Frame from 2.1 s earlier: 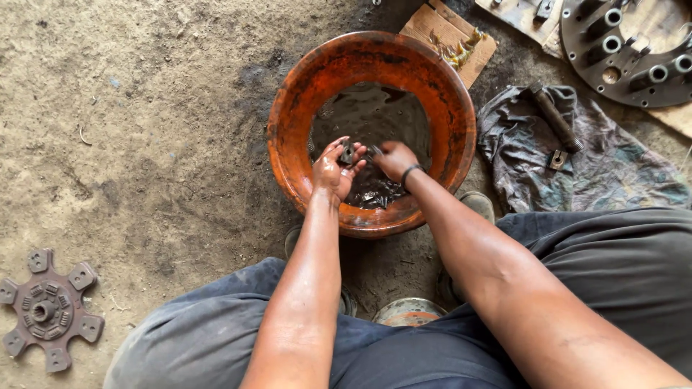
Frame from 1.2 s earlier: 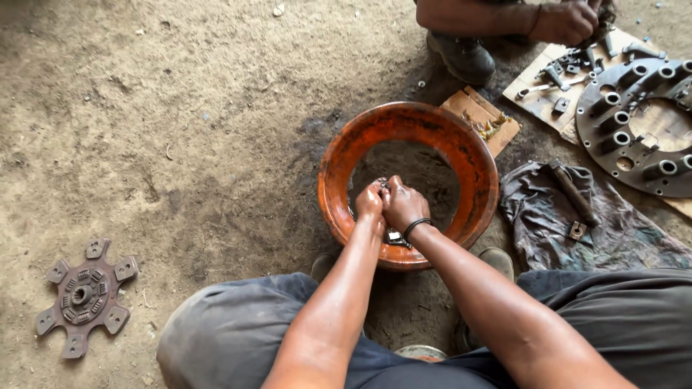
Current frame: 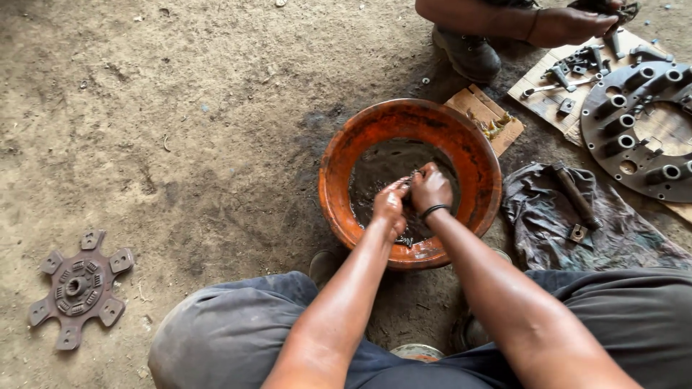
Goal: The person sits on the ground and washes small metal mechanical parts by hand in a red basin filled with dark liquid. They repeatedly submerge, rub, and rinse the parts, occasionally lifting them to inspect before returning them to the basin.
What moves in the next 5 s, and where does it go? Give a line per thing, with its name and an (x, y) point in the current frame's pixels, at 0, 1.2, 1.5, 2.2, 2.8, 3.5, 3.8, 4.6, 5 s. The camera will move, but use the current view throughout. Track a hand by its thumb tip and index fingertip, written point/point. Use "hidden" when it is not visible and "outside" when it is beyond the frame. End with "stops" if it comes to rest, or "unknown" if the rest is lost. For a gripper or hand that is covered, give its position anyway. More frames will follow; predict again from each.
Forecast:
small square metal block with hole: (404, 192) (394, 203) (382, 195) (380, 206) (392, 211) (387, 219) (369, 215) (375, 225) (383, 228)
small dark wet scrubbing rag: (416, 179) (436, 200) (424, 218) (400, 203) (400, 202) (389, 214) (377, 214) (368, 196) (369, 193)
left hand: (400, 189)/(406, 183) (392, 191)/(396, 189) (377, 187)/(387, 186) (375, 195)/(377, 195) (389, 201)/(399, 201) (393, 202)/(396, 205) (370, 200)/(378, 203) (376, 208)/(389, 209) (390, 211)/(396, 207)
right hand: (413, 171)/(419, 172) (428, 199)/(433, 197) (421, 225)/(421, 221) (404, 204)/(399, 203) (399, 188)/(400, 178) (382, 201)/(386, 189) (367, 228)/(382, 195) (360, 196)/(362, 192) (360, 192)/(367, 203)

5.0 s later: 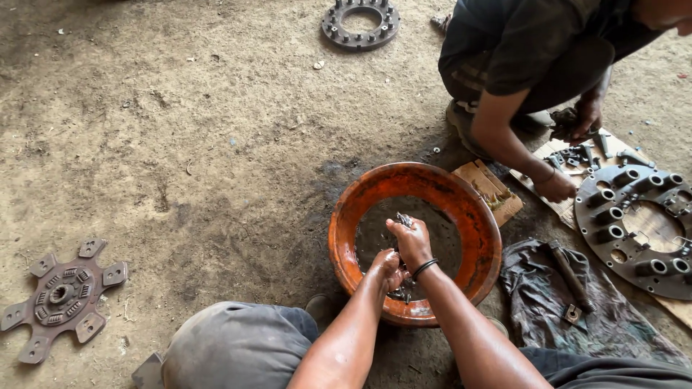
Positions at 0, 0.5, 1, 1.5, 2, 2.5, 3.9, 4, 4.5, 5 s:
small square metal block with hole: (399, 263) (398, 262) (391, 267) (458, 237) (508, 247) (566, 303) stops
small square metal block with hole: hidden hidden hidden hidden hidden hidden (392, 259) (390, 256) (401, 241) (407, 244)
small dark wet scrubbing rag: (403, 221) (412, 255) (412, 264) (428, 263) (428, 263) (419, 258) (428, 273) (419, 270) (417, 230) (414, 246)
left hand: (404, 249)/(409, 248) (399, 251)/(407, 253) (401, 249)/(393, 253) (411, 267)/(400, 257) (397, 277)/(399, 263) (397, 271)/(397, 265) (388, 242)/(397, 256) (387, 239)/(397, 254) (400, 234)/(409, 242) (404, 239)/(410, 240)
right hand: (390, 222)/(394, 233) (417, 225)/(420, 235) (408, 271)/(417, 254) (464, 225)/(480, 229) (510, 233)/(521, 234) (411, 270)/(415, 260) (426, 293)/(428, 286) (413, 280)/(414, 277) (413, 235)/(416, 225) (415, 244)/(419, 244)

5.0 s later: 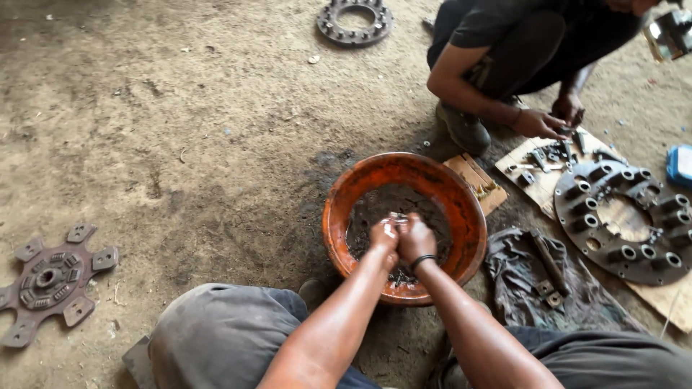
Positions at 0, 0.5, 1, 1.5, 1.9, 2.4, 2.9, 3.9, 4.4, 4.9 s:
small square metal block with hole: (395, 223) (403, 226) (396, 218) (396, 218) (390, 216) (411, 238) (399, 226) (376, 225) (397, 214) (403, 213)
small dark wet scrubbing rag: (402, 219) (411, 222) (409, 214) (413, 213) (409, 210) (437, 217) (440, 237) (398, 212) (411, 210) (419, 207)
left hand: (392, 218)/(398, 219) (398, 222)/(406, 229) (398, 216)/(404, 221) (394, 214)/(401, 215) (394, 212)/(403, 213) (410, 222)/(419, 225) (398, 214)/(407, 218) (373, 216)/(379, 214) (395, 211)/(399, 203) (397, 210)/(405, 206)
right hand: (402, 221)/(406, 222) (409, 218)/(414, 224) (404, 213)/(409, 218) (404, 210)/(409, 217) (402, 209)/(403, 220) (431, 208)/(434, 218) (420, 258)/(420, 252) (385, 217)/(393, 218) (404, 209)/(407, 221) (411, 206)/(415, 217)

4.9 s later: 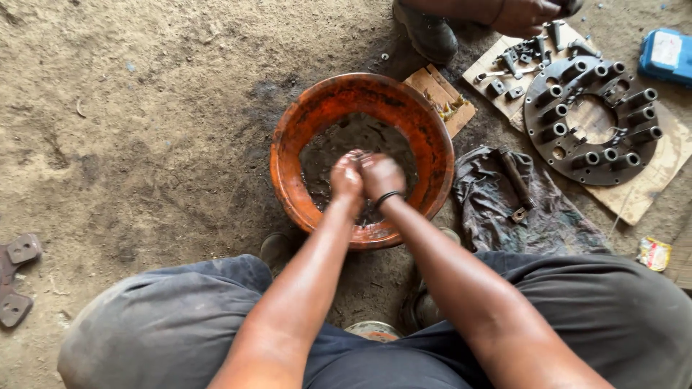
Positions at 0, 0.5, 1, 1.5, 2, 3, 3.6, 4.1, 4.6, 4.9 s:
small square metal block with hole: (358, 161) (356, 179) (335, 171) (331, 188) (364, 181) (365, 189) (359, 180) (349, 183) (354, 189) (362, 196)
small dark wet scrubbing rag: (369, 160) (384, 168) (361, 212) (362, 199) (379, 160) (374, 184) (372, 169) (360, 181) (367, 177) (375, 178)
left hand: (351, 159)/(360, 153) (350, 166)/(360, 163) (328, 158)/(343, 162) (326, 177)/(330, 181) (359, 173)/(361, 175) (363, 172)/(363, 186) (349, 171)/(356, 179) (344, 171)/(353, 177) (344, 178)/(355, 186) (360, 189)/(365, 202)
right hand: (364, 154)/(372, 164) (387, 156)/(396, 163) (370, 215)/(372, 208) (355, 198)/(354, 199) (376, 155)/(383, 159) (370, 182)/(369, 193) (364, 168)/(369, 176) (355, 181)/(365, 188) (363, 179)/(369, 185) (368, 177)/(379, 181)

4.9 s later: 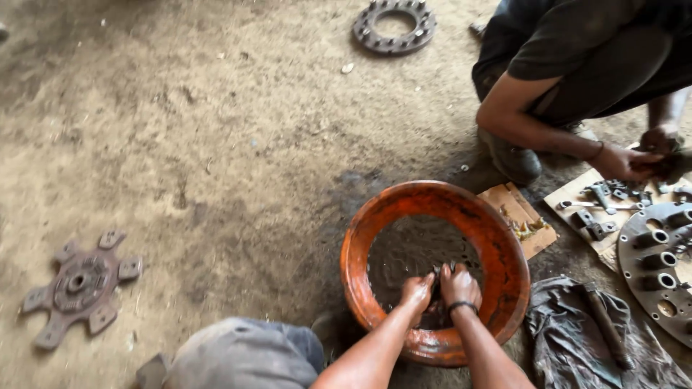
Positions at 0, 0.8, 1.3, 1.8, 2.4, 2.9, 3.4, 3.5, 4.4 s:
small square metal block with hole: (434, 282) (409, 293) (410, 282) (410, 275) (406, 282) (411, 287) (414, 290) (414, 291) hidden
small dark wet scrubbing rag: (451, 268) (466, 286) (422, 284) (420, 274) (414, 278) (428, 277) (414, 256) (411, 258) hidden
left hand: (432, 274)/(435, 288) (412, 278)/(411, 283) (407, 269)/(410, 271) (405, 262)/(415, 267) (411, 262)/(418, 264) (409, 277)/(413, 272) (412, 277)/(415, 271) (415, 279)/(419, 275) (413, 277)/(412, 280)
right hand: (445, 265)/(454, 271) (453, 310)/(457, 297) (413, 265)/(413, 277) (421, 263)/(423, 258) (403, 270)/(403, 260) (426, 263)/(428, 260) (406, 254)/(404, 253) (406, 254)/(403, 257) (444, 285)/(456, 281)

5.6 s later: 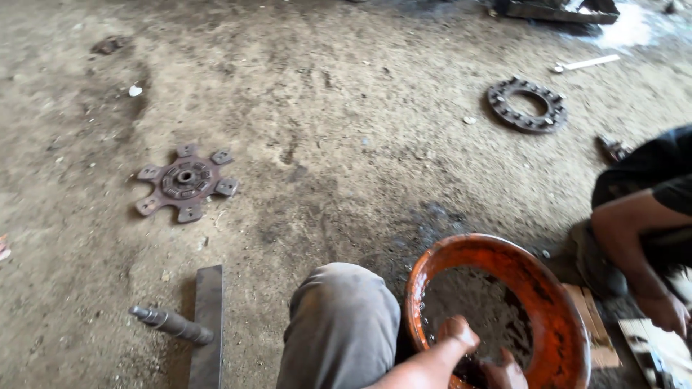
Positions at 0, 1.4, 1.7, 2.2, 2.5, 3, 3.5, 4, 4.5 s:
small square metal block with hole: hidden hidden (593, 373) (611, 386) outside outside outside outside hidden
small dark wet scrubbing rag: hidden hidden (484, 352) (484, 352) (476, 353) (463, 354) (458, 357) (465, 356) (476, 365)
left hand: (473, 334)/(466, 329) (467, 324)/(457, 323) (453, 325)/(446, 321) (454, 334)/(448, 320) (448, 361)/(456, 333) (448, 358)/(450, 350) (445, 364)/(453, 354) (446, 361)/(454, 354) (466, 348)/(458, 338)
right hand: (476, 351)/(496, 331) (493, 329)/(522, 334) (573, 356)/(573, 370) (583, 367)/(595, 381) (465, 344)/(484, 319) (457, 358)/(463, 349) (457, 359)/(460, 352) (462, 356)/(465, 353) (461, 377)/(467, 368)

